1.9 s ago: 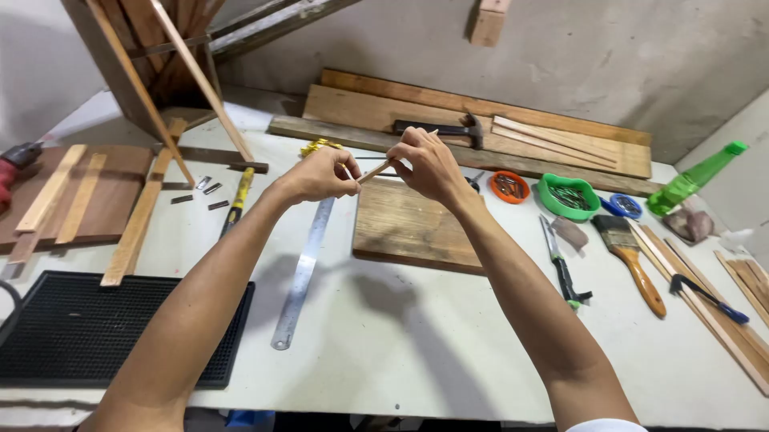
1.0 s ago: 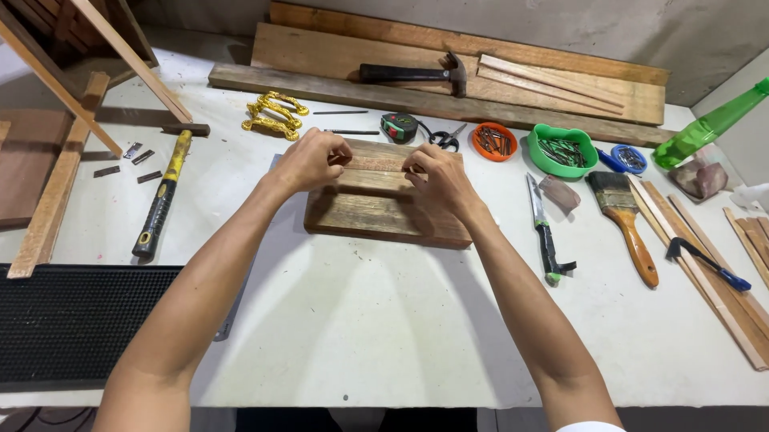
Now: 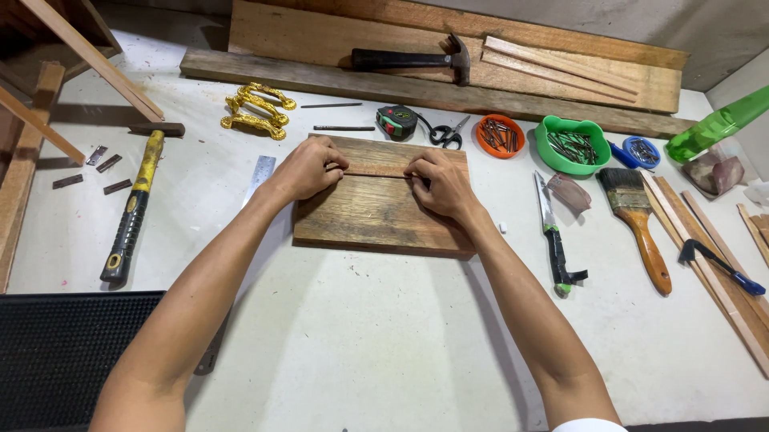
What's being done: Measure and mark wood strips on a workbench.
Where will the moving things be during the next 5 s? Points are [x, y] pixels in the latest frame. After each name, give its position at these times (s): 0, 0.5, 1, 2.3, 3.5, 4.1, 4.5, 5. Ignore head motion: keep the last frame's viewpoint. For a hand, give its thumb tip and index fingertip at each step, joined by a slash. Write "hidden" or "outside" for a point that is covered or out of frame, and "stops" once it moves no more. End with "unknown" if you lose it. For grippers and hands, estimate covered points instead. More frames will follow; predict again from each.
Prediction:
short thin wood strip: [376, 172] [383, 173] [382, 186] [384, 209] stops
green and black tape measure: [395, 121] [395, 121] [395, 121] [395, 121] [392, 122] [402, 128] [405, 156] [320, 181]
left hand: [342, 173]/[346, 166] [343, 176]/[339, 167] [334, 185]/[335, 185] [372, 177]/[366, 142] [382, 121]/[383, 106] [385, 119]/[382, 103] [391, 152]/[378, 122] [310, 170]/[313, 134]
right hand: [413, 180]/[409, 173] [424, 182]/[429, 173] [428, 200]/[431, 194] [425, 170]/[420, 149] [393, 135]/[391, 106] [392, 146]/[398, 109] [394, 176]/[406, 138] [324, 194]/[327, 158]

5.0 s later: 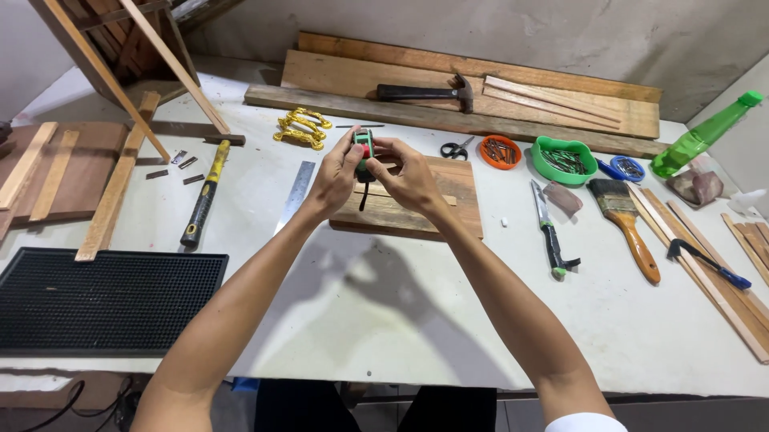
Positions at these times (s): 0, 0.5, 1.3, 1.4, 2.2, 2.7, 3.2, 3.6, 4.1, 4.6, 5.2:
green and black tape measure: [364, 156] [335, 172] [383, 188] [391, 188] [415, 188] [410, 192] [406, 193] [388, 194] [365, 195] hidden hidden
left hand: [358, 146]/[359, 125] [341, 171]/[347, 153] [396, 199]/[395, 181] [402, 200]/[402, 181] [425, 198]/[428, 189] [418, 201]/[416, 198] [415, 205]/[412, 199] [382, 197]/[380, 196] [384, 195]/[376, 193] [379, 196]/[374, 196] [381, 195]/[367, 202]
right hand: [367, 163]/[370, 140] [355, 170]/[351, 162] [397, 186]/[398, 186] [404, 187]/[405, 188] [454, 192]/[459, 199] [453, 205]/[460, 209] [446, 206]/[453, 208] [448, 207]/[452, 205] [428, 204]/[431, 205] [392, 201]/[394, 201] [396, 200]/[399, 201]

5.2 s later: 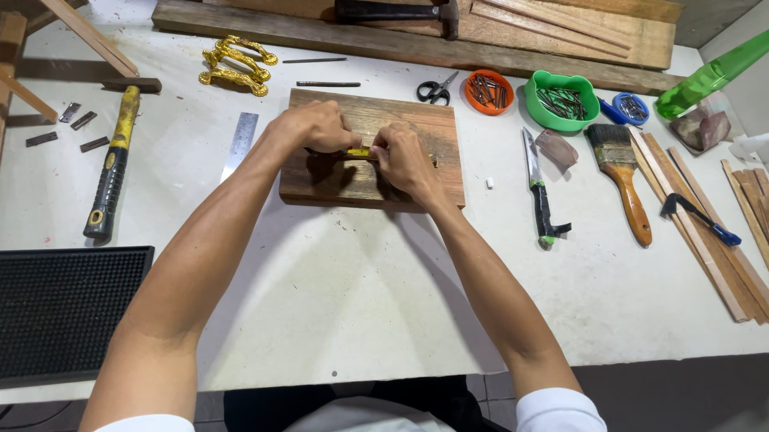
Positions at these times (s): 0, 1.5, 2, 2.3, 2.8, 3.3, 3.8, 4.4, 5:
green and black tape measure: hidden [297, 154] [296, 154] hidden hidden hidden hidden [281, 130] [281, 130]
left hand: [353, 145]/[336, 153] [323, 138]/[308, 143] [323, 142]/[310, 146] [326, 143]/[304, 149] [322, 159]/[318, 144] [325, 160]/[311, 149] [322, 154]/[311, 144] [369, 160]/[368, 138] [403, 154]/[411, 149]
right hand: [372, 151]/[376, 151] [370, 168]/[378, 155] [373, 163]/[378, 152] [380, 160]/[378, 150] [383, 154]/[375, 139] [383, 155]/[379, 140] [391, 153]/[384, 135] [412, 157]/[409, 143] [439, 156]/[432, 149]

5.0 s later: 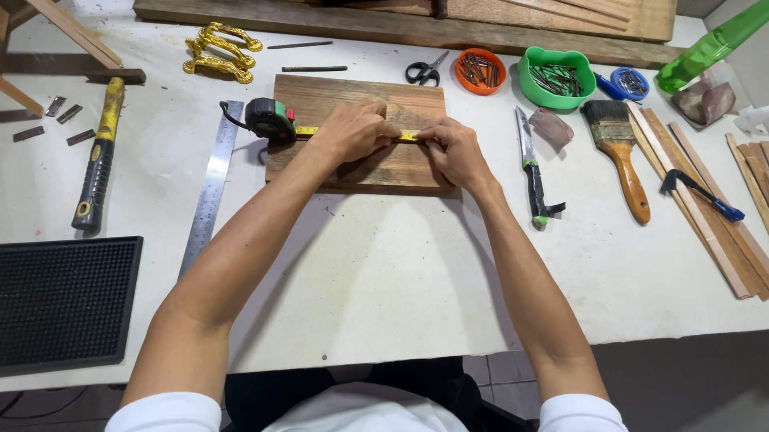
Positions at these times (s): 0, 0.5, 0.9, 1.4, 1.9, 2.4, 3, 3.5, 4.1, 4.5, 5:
small white chalk piece: [480, 165] [480, 165] [480, 165] [480, 165] [483, 163] [493, 146] [412, 117] [345, 132] [348, 140] [345, 139] hidden
left hand: [390, 142]/[398, 137] [394, 144]/[400, 133] [393, 144]/[401, 123] [456, 148]/[459, 138] [479, 160]/[473, 155] [495, 147]/[491, 145] [414, 120]/[411, 115] [337, 132]/[340, 124] [341, 141]/[339, 138] [337, 140]/[337, 135] [340, 143]/[336, 143]
right hand: [426, 143]/[418, 136] [425, 141]/[421, 128] [422, 144]/[421, 120] [491, 149]/[486, 135] [494, 172]/[493, 161] [504, 151]/[509, 142] [418, 130]/[423, 117] [363, 142]/[357, 131] [357, 140]/[356, 135] stops

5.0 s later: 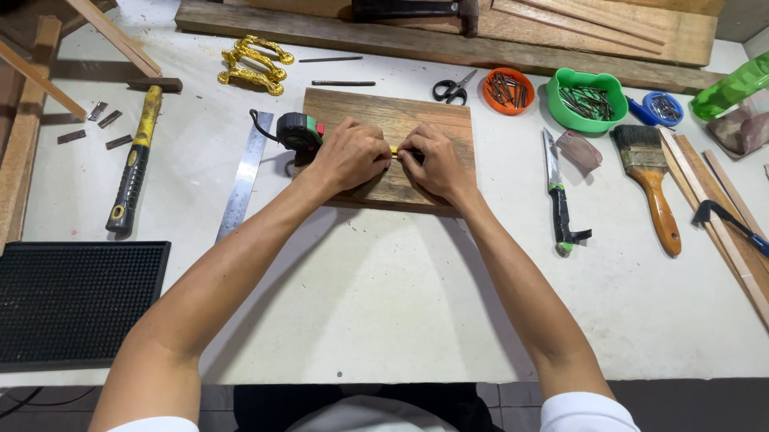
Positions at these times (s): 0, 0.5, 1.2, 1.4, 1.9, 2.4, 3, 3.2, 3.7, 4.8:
green and black tape measure: [299, 132] [299, 132] [299, 132] [299, 132] [299, 132] [299, 132] [299, 132] [299, 132] [299, 132] [322, 128]
left hand: [387, 160]/[383, 160] [400, 146]/[401, 138] [539, 177]/[542, 164] [546, 173]/[549, 165] [534, 159]/[534, 159] [537, 164]/[538, 148] [420, 156]/[426, 145] [375, 160]/[383, 145] [323, 147]/[330, 135] [333, 154]/[308, 121]
right hand: [402, 154]/[403, 152] [418, 156]/[417, 143] [544, 185]/[549, 179] [557, 179]/[558, 176] [545, 171]/[545, 169] [543, 162]/[547, 153] [438, 162]/[435, 144] [397, 165]/[391, 147] [348, 154]/[337, 138] [351, 143]/[371, 133]

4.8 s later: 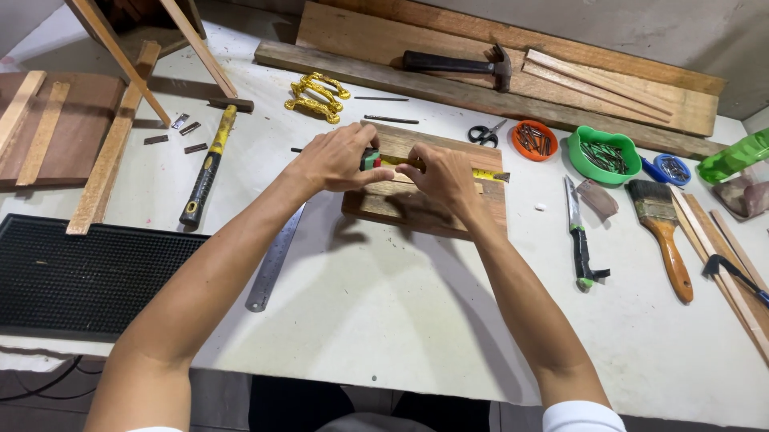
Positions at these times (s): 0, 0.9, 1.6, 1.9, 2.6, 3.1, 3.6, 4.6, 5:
green and black tape measure: [367, 158] [363, 161] [397, 166] [373, 160] [389, 171] [286, 148] [268, 132] [252, 147] [252, 147]
left hand: [388, 177]/[367, 148] [377, 170]/[378, 157] [410, 175]/[407, 161] [388, 168]/[387, 152] [401, 184]/[400, 152] [298, 162]/[280, 139] [279, 144]/[264, 124] [278, 189]/[266, 177] [280, 203]/[276, 204]
right hand: [398, 170]/[415, 164] [440, 173]/[449, 179] [422, 165]/[432, 167] [439, 173]/[439, 169] [403, 168]/[401, 159] [308, 162]/[297, 133] [294, 148]/[276, 122] [301, 200]/[297, 188] [302, 230]/[293, 217]

